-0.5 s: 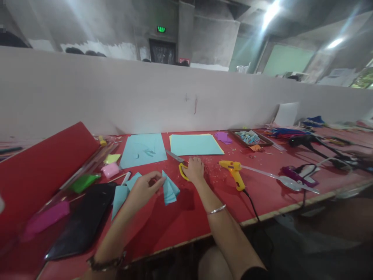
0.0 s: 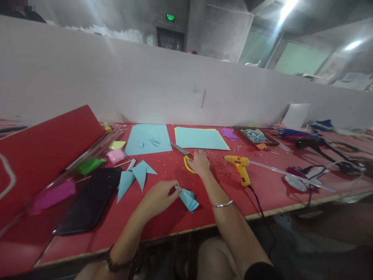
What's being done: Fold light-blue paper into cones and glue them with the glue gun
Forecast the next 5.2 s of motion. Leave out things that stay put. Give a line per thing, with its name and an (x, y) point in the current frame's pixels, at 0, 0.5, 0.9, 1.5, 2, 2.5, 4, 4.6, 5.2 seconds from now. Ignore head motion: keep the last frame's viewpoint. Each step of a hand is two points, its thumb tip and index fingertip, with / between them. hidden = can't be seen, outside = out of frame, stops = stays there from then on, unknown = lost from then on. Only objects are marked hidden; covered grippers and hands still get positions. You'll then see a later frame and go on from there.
light-blue folded paper cone: (188, 199) (182, 181) (179, 172) (178, 185) (183, 192) (186, 193) (185, 189) stops
yellow hot glue gun: (240, 166) (240, 166) (240, 166) (240, 166) (240, 166) (241, 163) (209, 187) stops
left hand: (180, 187)/(177, 195) (171, 179)/(165, 195) (168, 174)/(167, 189) (172, 189)/(180, 185) (174, 201)/(181, 196) (178, 202)/(185, 193) (178, 196)/(186, 185) stops
right hand: (188, 158)/(193, 155) (181, 167)/(180, 160) (177, 177)/(176, 165) (187, 188)/(181, 189) (197, 188)/(191, 190) (242, 173)/(248, 169) (210, 199)/(213, 190) (215, 198)/(215, 191) (217, 196)/(215, 189)

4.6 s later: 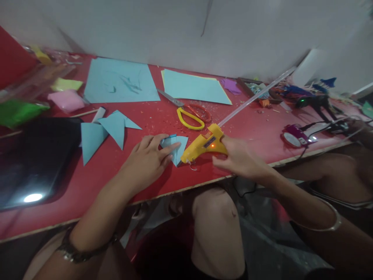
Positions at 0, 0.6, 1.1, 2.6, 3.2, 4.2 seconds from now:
light-blue folded paper cone: (177, 147) (177, 147) (176, 148) (174, 148) (168, 145) (166, 137)
yellow hot glue gun: (206, 144) (208, 141) (210, 138) (212, 122) (252, 101) (247, 113)
left hand: (169, 155)/(178, 143) (169, 155)/(178, 143) (170, 155)/(179, 143) (166, 155)/(176, 144) (160, 148)/(161, 134) (148, 129)/(144, 118)
right hand: (214, 156)/(214, 148) (217, 153)/(215, 146) (218, 149)/(217, 143) (222, 136)/(219, 133) (241, 116)/(242, 116) (244, 132)/(251, 126)

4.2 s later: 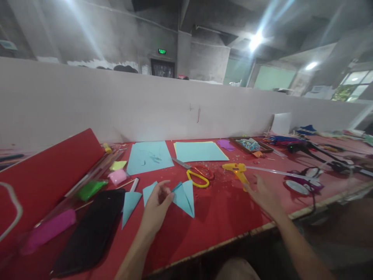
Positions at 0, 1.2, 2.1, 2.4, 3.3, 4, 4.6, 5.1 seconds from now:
light-blue folded paper cone: (185, 197) (181, 205) (192, 192) stops
left hand: (174, 192)/(171, 184) (175, 194)/(173, 189) (183, 197)/(179, 187) (190, 200)/(187, 199) (177, 193)/(178, 204) (175, 192)/(173, 195) (172, 193)/(170, 197) (177, 193)/(174, 195)
right hand: (247, 185)/(252, 178) (184, 200)/(181, 207) (188, 194)/(188, 192) (190, 193)/(192, 190) (188, 194)/(190, 195) stops

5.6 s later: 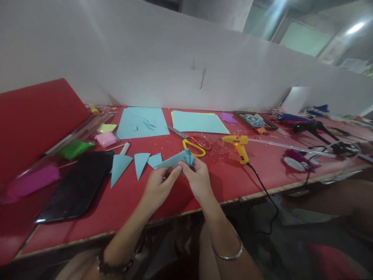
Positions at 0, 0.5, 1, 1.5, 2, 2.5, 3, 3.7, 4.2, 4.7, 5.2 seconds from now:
light-blue folded paper cone: (177, 159) (177, 162) (175, 157) (165, 161) (177, 172) stops
left hand: (180, 166)/(177, 178) (178, 169)/(173, 186) (174, 164)/(173, 179) (173, 160)/(173, 164) (182, 172)/(177, 184) (180, 169)/(179, 178) (180, 170)/(177, 180) (179, 169)/(178, 177) (179, 168)/(179, 172) (178, 169)/(180, 170) (178, 172)/(181, 175)
right hand: (179, 162)/(180, 165) (182, 160)/(183, 166) (183, 158)/(180, 165) (185, 166)/(169, 159) (180, 163)/(176, 164) (181, 162)/(181, 161) (184, 160)/(185, 160) (190, 155)/(189, 156) (193, 154)/(191, 158) (192, 154)/(190, 164) (186, 158)/(187, 160)

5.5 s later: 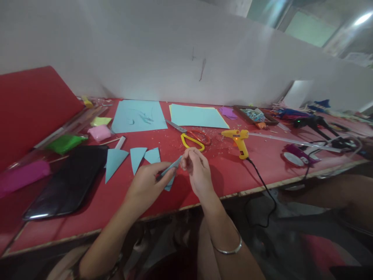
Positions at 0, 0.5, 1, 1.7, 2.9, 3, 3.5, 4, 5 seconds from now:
light-blue folded paper cone: (171, 171) (169, 172) (171, 175) (168, 176) (165, 170) (165, 170) (162, 166) (160, 163) (145, 161)
left hand: (175, 169)/(176, 175) (173, 168)/(175, 170) (175, 169)/(173, 178) (172, 171)/(171, 179) (166, 163)/(166, 169) (166, 162)/(165, 170) (158, 159)/(165, 154) (170, 179)/(169, 148) (158, 164)/(157, 153)
right hand: (188, 151)/(186, 159) (178, 158)/(176, 155) (179, 156)/(177, 157) (186, 151)/(185, 155) (184, 152)/(185, 166) (185, 151)/(187, 166) (185, 152)/(186, 170) (184, 153)/(181, 168) (176, 157)/(174, 167)

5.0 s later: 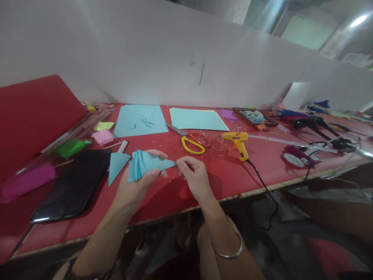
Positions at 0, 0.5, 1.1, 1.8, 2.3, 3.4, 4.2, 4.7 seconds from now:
scissors with yellow and red handles: (187, 136) (187, 136) (187, 136) (187, 136) (187, 136) (182, 132) (189, 154) (189, 167)
light-blue folded paper cone: (148, 164) (144, 163) (142, 163) (161, 163) (139, 153) (132, 143) (82, 122) (89, 124)
left hand: (161, 167)/(159, 156) (155, 166)/(155, 155) (158, 163)/(157, 156) (166, 170)/(154, 170) (150, 154)/(144, 155) (134, 148)/(135, 150) (95, 129)/(104, 146) (105, 133)/(94, 155)
right hand: (178, 160)/(175, 170) (184, 155)/(178, 162) (174, 163)/(174, 163) (178, 159)/(173, 172) (182, 152)/(177, 146) (178, 147)/(179, 146) (169, 181)/(178, 161) (181, 177)/(192, 175)

